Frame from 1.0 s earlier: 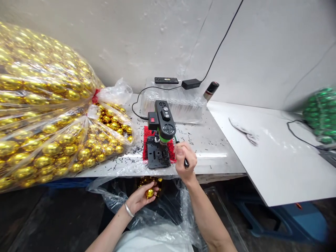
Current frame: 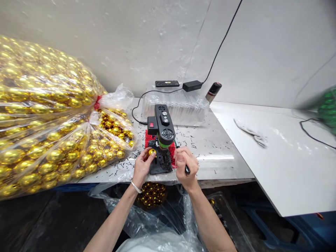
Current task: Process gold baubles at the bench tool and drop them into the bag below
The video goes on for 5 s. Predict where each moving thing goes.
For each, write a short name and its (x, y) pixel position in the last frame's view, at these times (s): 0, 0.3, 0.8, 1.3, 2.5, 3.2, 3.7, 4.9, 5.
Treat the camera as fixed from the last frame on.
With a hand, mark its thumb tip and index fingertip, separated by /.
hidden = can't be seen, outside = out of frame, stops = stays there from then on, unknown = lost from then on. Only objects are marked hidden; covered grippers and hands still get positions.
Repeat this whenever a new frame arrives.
black drill press lever handle: (186, 168) (186, 169) (184, 172) (178, 173) (185, 170) (183, 171) (183, 171) (186, 168) (186, 168)
gold bauble: (152, 153) (158, 155) (161, 156) (161, 156) hidden hidden hidden hidden hidden
left hand: (155, 153)/(152, 148) (161, 157)/(158, 150) (165, 160)/(162, 152) (165, 160)/(162, 153) unknown
right hand: (179, 156)/(176, 166) (178, 157)/(174, 166) (177, 161)/(173, 168) (174, 167)/(169, 170) (179, 157)/(176, 169) (177, 159)/(175, 169) (177, 159)/(174, 169) (179, 155)/(176, 166) (179, 156)/(175, 166)

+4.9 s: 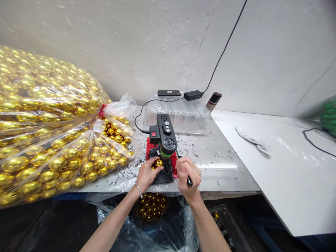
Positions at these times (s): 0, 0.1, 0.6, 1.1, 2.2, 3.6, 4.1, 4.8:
black drill press lever handle: (188, 179) (188, 180) (187, 182) (181, 183) (188, 178) (186, 180) (187, 182) (182, 184)
gold bauble: hidden hidden hidden hidden (148, 223) (159, 164) (161, 165) (162, 165)
left hand: (162, 166)/(160, 158) (163, 167)/(162, 159) (165, 167)/(164, 161) (165, 168)/(164, 163) (155, 204)/(157, 212) (162, 167)/(160, 160) (164, 169)/(161, 162) (165, 169)/(163, 162)
right hand: (181, 166)/(178, 177) (181, 166)/(177, 177) (180, 171)/(175, 179) (178, 178)/(173, 181) (181, 166)/(177, 176) (179, 169)/(175, 177) (179, 170)/(175, 177) (178, 177)/(172, 181)

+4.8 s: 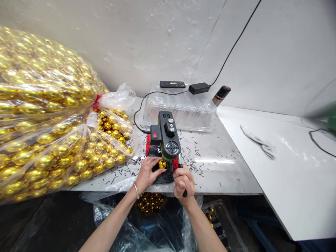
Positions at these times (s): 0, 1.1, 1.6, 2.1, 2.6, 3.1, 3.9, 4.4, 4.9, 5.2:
black drill press lever handle: (184, 190) (193, 186) (191, 188) (191, 189) (190, 189) (197, 185) (192, 189) (184, 190) (184, 191) (196, 185)
gold bauble: (162, 164) (160, 216) hidden hidden hidden hidden hidden hidden hidden hidden
gold bauble: hidden hidden hidden hidden (141, 160) (152, 162) (162, 164) (162, 164) (162, 164) (160, 185)
gold bauble: hidden hidden hidden hidden (131, 173) (145, 174) hidden hidden hidden hidden
left hand: (166, 169)/(163, 161) (154, 203)/(158, 192) (132, 139)/(128, 135) (133, 133)/(131, 131) (138, 157)/(142, 155) (152, 159)/(153, 155) (164, 168)/(163, 159) (164, 167)/(162, 160) (164, 166)/(162, 158) (164, 190)/(162, 180)
right hand: (181, 182)/(174, 185) (186, 172)/(181, 184) (185, 174)/(181, 186) (185, 174)/(178, 184) (185, 175)/(179, 188) (189, 168)/(184, 181) (186, 175)/(179, 185) (180, 183)/(174, 184) (181, 180)/(175, 185) (188, 169)/(183, 182)

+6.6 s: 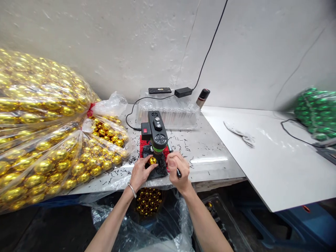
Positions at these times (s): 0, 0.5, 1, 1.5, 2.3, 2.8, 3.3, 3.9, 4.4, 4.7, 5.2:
black drill press lever handle: (178, 172) (178, 172) (178, 171) (178, 172) (172, 176) (181, 165) (178, 171) stops
gold bauble: (153, 161) (154, 159) (152, 160) (156, 160) (156, 160) (154, 170) hidden hidden hidden hidden hidden
gold bauble: hidden hidden hidden hidden hidden hidden hidden hidden (139, 161) (146, 161) (154, 161)
gold bauble: hidden hidden hidden hidden hidden hidden hidden hidden (132, 172) (141, 172) hidden
left hand: (156, 164)/(154, 156) (157, 163)/(155, 155) (152, 162)/(153, 155) (158, 163)/(157, 156) (158, 164)/(157, 156) (157, 174)/(154, 164) (123, 147)/(124, 144) (123, 133)/(122, 134) (138, 160)/(141, 157) (149, 160)/(148, 159) (156, 163)/(155, 157)
right hand: (171, 160)/(168, 170) (171, 161)/(167, 170) (172, 161)/(168, 170) (171, 161)/(167, 170) (168, 171)/(164, 173) (174, 154)/(171, 165) (173, 159)/(169, 169) stops

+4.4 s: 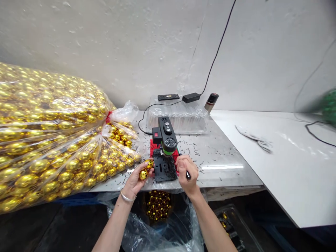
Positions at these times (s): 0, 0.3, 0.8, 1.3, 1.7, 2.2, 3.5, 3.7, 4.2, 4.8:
black drill press lever handle: (187, 174) (187, 173) (187, 174) (186, 177) (183, 179) (190, 167) (187, 173) (187, 174) (187, 176) (183, 178)
gold bauble: (150, 164) (157, 164) (164, 165) (166, 164) (166, 164) (164, 164) hidden hidden hidden hidden
gold bauble: (143, 174) (151, 174) hidden hidden hidden hidden (153, 169) (157, 163) (165, 164) (165, 164)
left hand: (149, 163)/(151, 160) (159, 163)/(158, 162) (166, 167)/(165, 161) (167, 166)/(166, 162) (167, 166)/(165, 162) (168, 167)/(165, 161) (152, 167)/(155, 166) (160, 163)/(158, 159) (168, 167)/(166, 160) (168, 167)/(166, 160)
right hand: (181, 163)/(177, 172) (181, 163)/(177, 172) (181, 163)/(176, 171) (180, 168)/(176, 175) (180, 172)/(175, 175) (183, 157)/(180, 168) (181, 163)/(179, 173) (181, 163)/(179, 173) (181, 165)/(178, 173) (180, 173)/(175, 176)

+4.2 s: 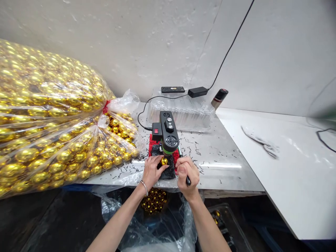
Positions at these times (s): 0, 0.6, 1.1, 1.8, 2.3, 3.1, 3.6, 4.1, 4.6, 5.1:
black drill press lever handle: (187, 179) (181, 180) (192, 171) (188, 177) (187, 178) (187, 177) (187, 179) (182, 181) (180, 180) (189, 176)
gold bauble: hidden hidden hidden hidden hidden (158, 160) (163, 161) (164, 161) (164, 161) (159, 203)
left hand: (167, 164)/(165, 157) (167, 164)/(165, 158) (165, 167)/(163, 158) (136, 138)/(136, 136) unknown
right hand: (181, 167)/(177, 175) (180, 175)/(174, 177) (185, 160)/(181, 172) (182, 164)/(179, 175) (181, 164)/(178, 176) (181, 165)/(177, 175) (180, 167)/(177, 176) (179, 174)/(173, 177) (177, 173)/(172, 176) (183, 162)/(179, 174)

